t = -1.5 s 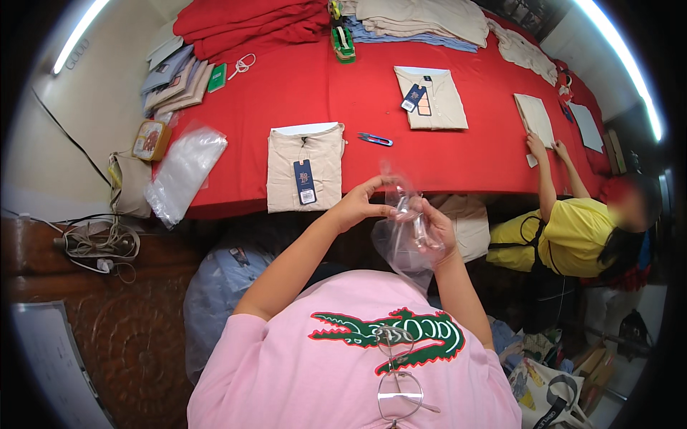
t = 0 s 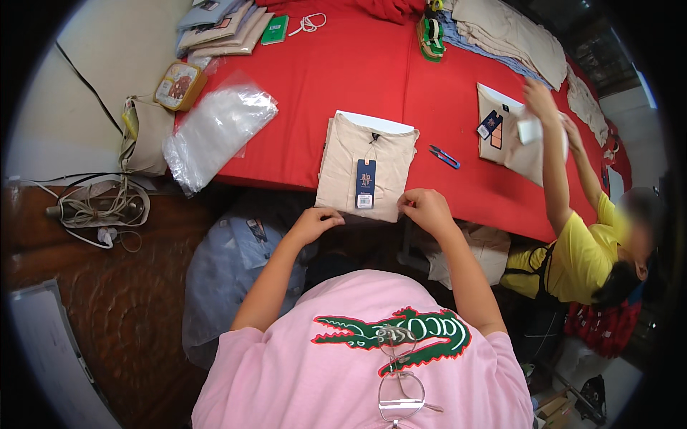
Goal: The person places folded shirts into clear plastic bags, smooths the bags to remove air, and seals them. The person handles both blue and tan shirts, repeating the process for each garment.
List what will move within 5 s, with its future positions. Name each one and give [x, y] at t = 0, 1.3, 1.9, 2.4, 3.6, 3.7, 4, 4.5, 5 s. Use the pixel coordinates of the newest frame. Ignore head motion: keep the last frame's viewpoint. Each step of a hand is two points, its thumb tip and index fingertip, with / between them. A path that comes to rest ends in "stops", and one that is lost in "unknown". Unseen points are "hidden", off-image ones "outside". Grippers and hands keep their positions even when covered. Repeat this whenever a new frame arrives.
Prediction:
clear plastic garment bag: [360, 234] [332, 211] [338, 211] [351, 229] [358, 203] [360, 203] [363, 195] [359, 181] [359, 184]
left hand: [341, 222]/[340, 222] [299, 177]/[302, 174] [308, 186]/[306, 183] [309, 212]/[307, 211] [364, 155]/[363, 133] [380, 150]/[379, 123] [381, 145]/[381, 123] [372, 143]/[370, 125] [330, 182]/[326, 177]
right hand: [405, 209]/[403, 205] [381, 200]/[379, 201] [377, 203]/[377, 200] [385, 213]/[382, 209] [396, 179]/[398, 177] [396, 180]/[397, 177] [397, 174]/[399, 174] [390, 163]/[392, 157] [395, 165]/[397, 161]

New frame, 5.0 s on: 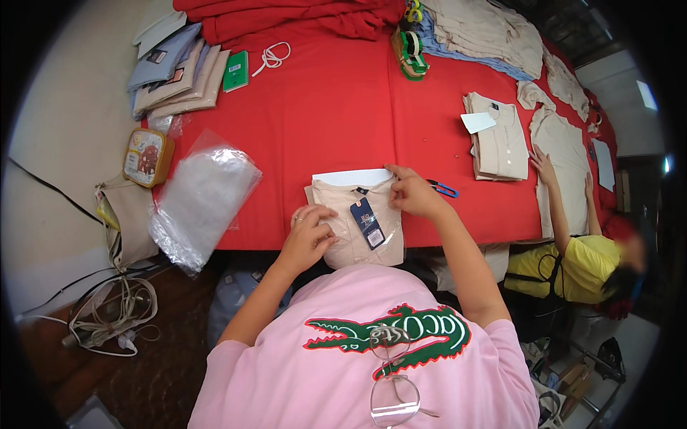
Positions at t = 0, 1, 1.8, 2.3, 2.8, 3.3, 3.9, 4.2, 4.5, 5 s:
clear plastic garment bag: [363, 236] [361, 246] [357, 225] [360, 224] [361, 225] [359, 216] [358, 216] [358, 196] [364, 100] [352, 155]
folded tan shirt with navy tag: [357, 219] [357, 222] [356, 216] [358, 210] [360, 208] [358, 206] [358, 217] [358, 191] [365, 97] [352, 148]
left hand: [334, 242]/[330, 237] [332, 239]/[332, 234] [333, 203]/[328, 197] [334, 182]/[330, 178] [343, 193]/[337, 188] [335, 183]/[334, 177] [327, 166]/[322, 164] [319, 145]/[315, 142] [326, 145]/[324, 141] [344, 218]/[347, 193]
right hand: [394, 206]/[395, 202] [384, 226]/[384, 214] [389, 201]/[389, 195] [390, 183]/[392, 178] [372, 189]/[364, 180] [374, 176]/[372, 172] [370, 158]/[369, 157] [395, 136]/[394, 132] [440, 142]/[433, 131] [383, 241]/[378, 224]

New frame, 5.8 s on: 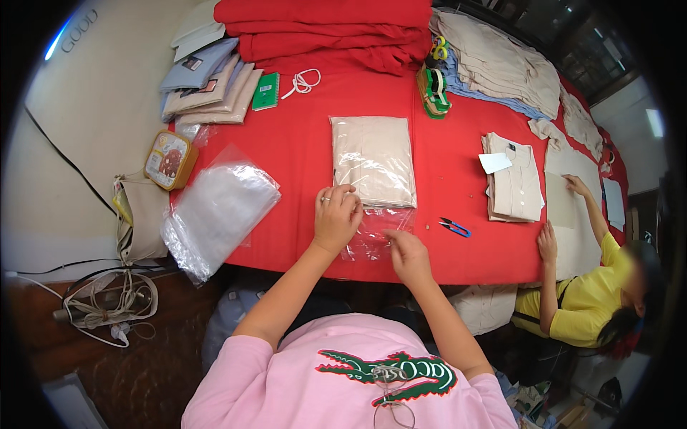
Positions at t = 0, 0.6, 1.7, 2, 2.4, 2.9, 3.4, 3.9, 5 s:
clear plastic garment bag: [372, 180] [372, 186] [376, 205] [377, 211] [375, 211] [375, 211] [376, 208] [376, 205] [379, 191]
folded tan shirt with navy tag: [372, 162] [370, 166] [377, 190] [381, 199] [378, 196] [380, 197] [378, 192] stops
left hand: [360, 208]/[358, 197] [339, 222]/[336, 216] [387, 204]/[395, 170] [381, 184]/[378, 156] [376, 196]/[377, 164] [390, 255]/[413, 225] [397, 242]/[413, 213] [344, 303]/[353, 253] [377, 199]/[378, 175]
right hand: [392, 248]/[385, 228] [342, 234]/[339, 197] [397, 266]/[397, 249] [380, 197]/[400, 168] [393, 210]/[404, 180] [402, 283]/[394, 273] [402, 288]/[401, 281] [406, 274]/[406, 267] [397, 193]/[402, 172]

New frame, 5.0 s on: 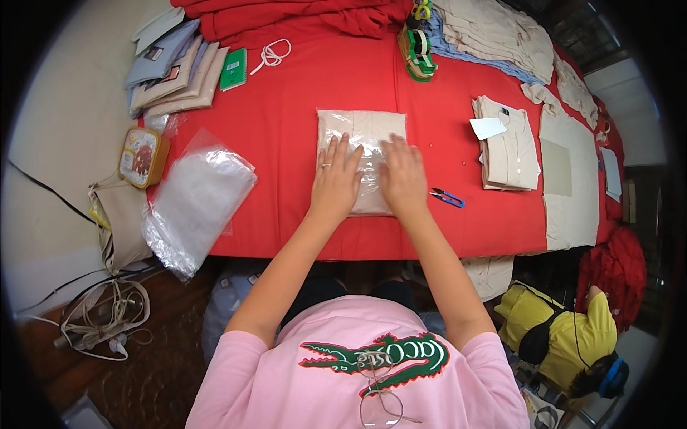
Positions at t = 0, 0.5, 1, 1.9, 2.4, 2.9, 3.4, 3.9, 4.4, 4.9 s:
clear plastic garment bag: [363, 163] [363, 162] [368, 161] [365, 219] [352, 164] [366, 171] [377, 181] [430, 316] [418, 389] [409, 425]
folded tan shirt with navy tag: [363, 163] [363, 161] [368, 161] [366, 222] [349, 164] [365, 169] [377, 180] [434, 321] [420, 392] [409, 425]
bagged blue shirts: [160, 54] [160, 54] [160, 54] [160, 54] [160, 54] [173, 62] [177, 79] [451, 266] [471, 390] outside
left hand: [361, 172]/[361, 146] [363, 166]/[362, 137] [363, 165]/[359, 142] [331, 230]/[338, 211] [195, 88]/[207, 86] [175, 53]/[182, 52] [173, 97]/[177, 94] [394, 271]/[409, 237] [475, 371]/[488, 345] outside
right hand: [382, 164]/[386, 140] [371, 165]/[375, 139] [387, 131]/[390, 103] [440, 243]/[425, 198] [375, 192]/[376, 166] [383, 191]/[381, 185] [383, 202]/[384, 189] [464, 279]/[450, 260] [458, 423]/[463, 400] outside/[377, 423]

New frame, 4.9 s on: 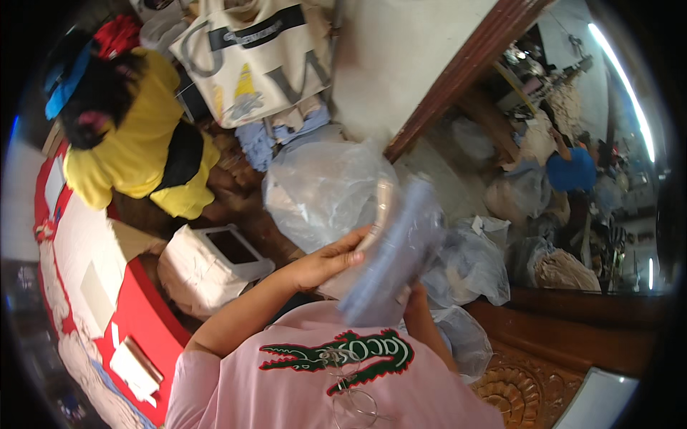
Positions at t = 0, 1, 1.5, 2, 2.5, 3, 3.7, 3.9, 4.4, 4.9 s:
clear plastic garment bag: [376, 220] [380, 206] [313, 156] [322, 108] hidden hidden hidden hidden hidden hidden
folded tan shirt with navy tag: [376, 220] [380, 206] [313, 156] [322, 108] hidden hidden hidden hidden hidden hidden
bagged blue shirts: [395, 252] [413, 226] [350, 164] [341, 110] [337, 104] [336, 143] hidden hidden hidden hidden
large translucent plastic sack: [324, 195] [332, 189] [274, 185] [265, 191] [276, 174] [306, 141] [261, 135] [249, 130] [201, 137] [302, 138]
left hand: [365, 256]/[374, 230] [283, 174]/[290, 133] [263, 136]/[272, 105] [258, 142]/[264, 110] [255, 114]/[260, 79] [273, 101]/[284, 45] [226, 131]/[249, 58] [218, 120]/[225, 50] [165, 116]/[156, 64] [219, 161]/[165, 161]
right hand: [411, 285]/[395, 266] [429, 269]/[418, 248] [345, 161]/[337, 153] [350, 132]/[344, 127] [364, 130]/[365, 111] [335, 159]/[340, 127] [311, 155]/[308, 122] [304, 151]/[299, 118] [295, 134]/[281, 105] [339, 118]/[320, 96]

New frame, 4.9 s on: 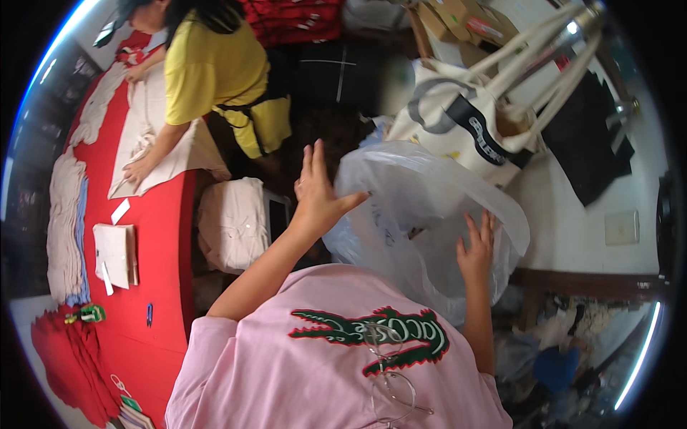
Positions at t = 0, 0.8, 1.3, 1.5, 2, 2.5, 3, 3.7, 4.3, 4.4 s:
stack of bagged tan shirts: [134, 418] [134, 418] [134, 418] [134, 418] [134, 418] [134, 426] [136, 424] outside [157, 423] [158, 422]
small green notebook: [131, 403] [131, 403] [131, 403] [131, 403] [131, 403] [131, 403] [131, 403] [131, 403] [144, 386] [136, 375]
large translucent plastic sack: [424, 225] [426, 254] [349, 260] hidden hidden hidden hidden hidden hidden hidden
left hand: [361, 196]/[314, 142] [431, 267]/[431, 263] [193, 336]/[193, 332] [174, 390]/[173, 386] [156, 422]/[157, 413] [134, 426]/[132, 419] [140, 422]/[140, 421] [154, 428]/outside outside/[165, 425] [165, 428]/[167, 424]
right hand: [462, 242]/[468, 216] [441, 247]/[454, 234] [328, 194]/[328, 166] [220, 193]/[211, 170] [138, 159]/[129, 155] [138, 181]/[130, 173] [196, 272]/[187, 263] [177, 281]/[168, 272] [165, 390]/[157, 392] [151, 381]/[143, 379]

